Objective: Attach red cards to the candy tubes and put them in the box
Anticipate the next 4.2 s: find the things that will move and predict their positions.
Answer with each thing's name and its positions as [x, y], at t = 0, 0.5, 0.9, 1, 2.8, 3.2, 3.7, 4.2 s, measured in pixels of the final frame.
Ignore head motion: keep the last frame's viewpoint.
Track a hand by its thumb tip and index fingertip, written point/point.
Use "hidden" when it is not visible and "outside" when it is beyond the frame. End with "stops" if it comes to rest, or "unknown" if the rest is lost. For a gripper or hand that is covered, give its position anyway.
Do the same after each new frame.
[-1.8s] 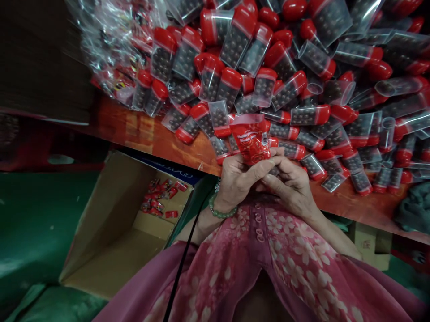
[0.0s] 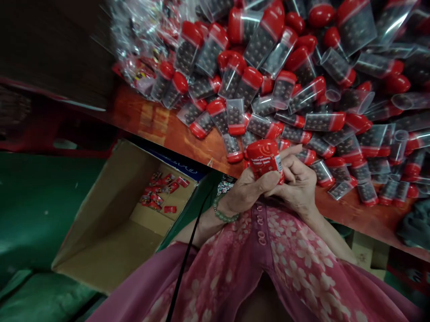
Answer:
clear candy tube with red cap: [265, 161] [110, 202] hidden hidden hidden hidden hidden hidden
red printed label sleeve: [265, 164] [113, 203] hidden hidden hidden hidden hidden hidden
clear candy tube with red cap: hidden [297, 173] [297, 173] [297, 173] [297, 173] [296, 172] [316, 176] [346, 182]
red printed label sleeve: hidden hidden hidden hidden hidden hidden [274, 165] [283, 177]
left hand: [279, 172]/[294, 179] [130, 187]/[144, 186] unknown
right hand: [255, 187]/[285, 184] [269, 208]/[273, 205] [338, 200]/[330, 197] [360, 207]/[354, 211] [400, 214]/[409, 205] [293, 184]/[299, 167] [300, 174]/[294, 164] [347, 189]/[376, 173]

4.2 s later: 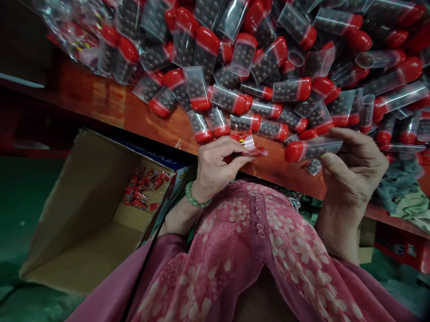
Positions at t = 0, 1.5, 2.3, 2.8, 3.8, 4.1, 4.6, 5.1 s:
clear candy tube with red cap: [312, 149] [272, 164] [265, 152] [255, 139] [243, 137] [212, 152] hidden hidden
red printed label sleeve: [251, 152] [244, 170] [238, 150] [229, 128] [237, 133] [212, 152] hidden hidden
left hand: [256, 155]/[250, 155] [262, 179]/[258, 169] [239, 165]/[244, 127] [249, 130]/[256, 133] [251, 139]/[263, 147] [221, 158]/[233, 159] [126, 178]/[78, 168] [230, 163]/[238, 156]
right hand: [313, 156]/[335, 131] [283, 165]/[277, 152] [277, 152]/[279, 138] [259, 144]/[268, 136] [247, 150]/[253, 136] [231, 177]/[238, 151] [248, 157]/[239, 145] [248, 156]/[240, 146]

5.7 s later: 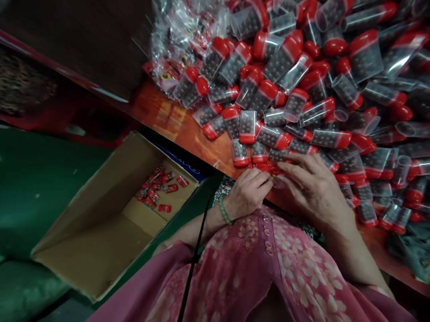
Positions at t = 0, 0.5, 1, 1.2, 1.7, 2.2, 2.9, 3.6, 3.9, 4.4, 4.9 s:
clear candy tube with red cap: [248, 126] [243, 128] [292, 159] [317, 176] [303, 187] [293, 191] [282, 173] [273, 166] [272, 164] [267, 164] [215, 188]
red printed label sleeve: hidden hidden [272, 173] [277, 174] [277, 184] [270, 190] [268, 164] [255, 151] [255, 150] [265, 164] [217, 189]
left hand: [270, 184]/[273, 180] [271, 180]/[271, 182] [275, 172]/[274, 173] [279, 177]/[276, 176] [283, 187]/[278, 184] [280, 193]/[277, 190] [279, 174]/[281, 178] [270, 157]/[282, 153] [271, 156]/[281, 164] [281, 174]/[285, 182] [227, 195]/[234, 193]
right hand: [278, 176]/[272, 165] [244, 127]/[232, 124] unknown

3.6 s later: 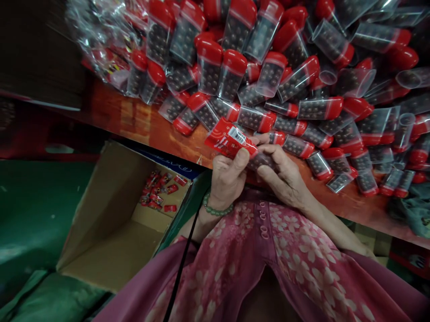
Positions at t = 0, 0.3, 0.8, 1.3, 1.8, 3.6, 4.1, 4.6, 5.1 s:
clear candy tube with red cap: [254, 156] [253, 153] [246, 154] [192, 191] hidden hidden hidden hidden hidden
red printed label sleeve: [232, 141] [232, 140] [246, 154] [197, 192] hidden hidden hidden hidden hidden
clear candy tube with red cap: [219, 143] [219, 143] [219, 143] [219, 143] [219, 143] [317, 156] [311, 166] [296, 180] hidden
red printed label sleeve: hidden hidden hidden hidden hidden hidden [265, 168] [264, 173] [265, 178]
left hand: [246, 147]/[265, 138] [248, 145]/[266, 150] [261, 164]/[271, 170] [208, 197]/[217, 191] [205, 193]/[191, 180] [265, 165]/[263, 166] [272, 169]/[266, 170] [271, 181]/[267, 178] [269, 184]/[269, 180]
right hand: [256, 168]/[252, 157] [258, 168]/[258, 155] [249, 180]/[264, 162] [235, 204]/[250, 193] [268, 171]/[259, 165] [309, 163]/[304, 145] [304, 177]/[297, 160] [291, 188]/[282, 174] unknown

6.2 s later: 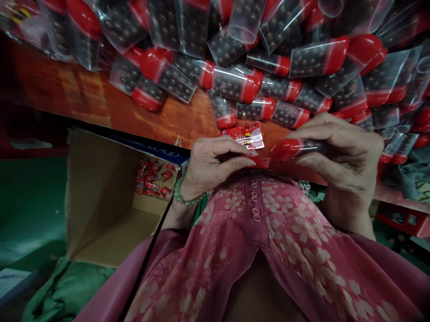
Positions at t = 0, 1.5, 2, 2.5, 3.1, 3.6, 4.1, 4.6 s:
clear candy tube with red cap: [296, 149] [268, 141] [251, 123] [242, 120] [236, 121] [236, 117] [237, 119] [236, 116]
red printed label sleeve: [255, 161] [237, 132] [218, 103] [203, 92] [194, 96] [196, 89] [204, 99] [203, 92]
left hand: [258, 163]/[252, 159] [256, 139]/[272, 118] [243, 108]/[268, 103] [233, 126]/[257, 104] [212, 111]/[239, 97] [218, 106]/[228, 94] [228, 101]/[238, 105] [234, 101]/[242, 104]
right hand: [293, 153]/[280, 142] [264, 144]/[255, 132] [259, 133]/[253, 115] [256, 131]/[250, 130] [248, 133]/[244, 130] [250, 132]/[244, 125] [245, 136]/[236, 127] [245, 129]/[236, 131]

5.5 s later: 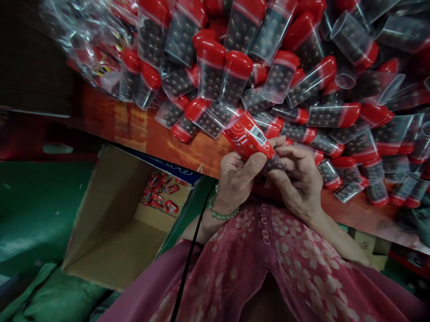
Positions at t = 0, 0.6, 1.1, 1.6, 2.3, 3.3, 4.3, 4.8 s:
clear candy tube with red cap: [265, 155] [255, 147] [264, 147] [257, 158] hidden hidden hidden hidden
red printed label sleeve: [248, 137] [246, 133] [263, 144] [259, 158] hidden hidden hidden hidden
clear candy tube with red cap: hidden hidden hidden hidden hidden hidden [307, 178] [294, 180]
left hand: [266, 151]/[275, 147] [271, 147]/[274, 140] [279, 162]/[292, 161] [266, 163]/[276, 187] unknown
right hand: [267, 170]/[270, 156] [264, 170]/[270, 155] [277, 165]/[281, 139] [271, 184]/[278, 163] [274, 180]/[265, 173] [250, 137]/[249, 123] [304, 187]/[320, 171] [284, 191]/[301, 176]

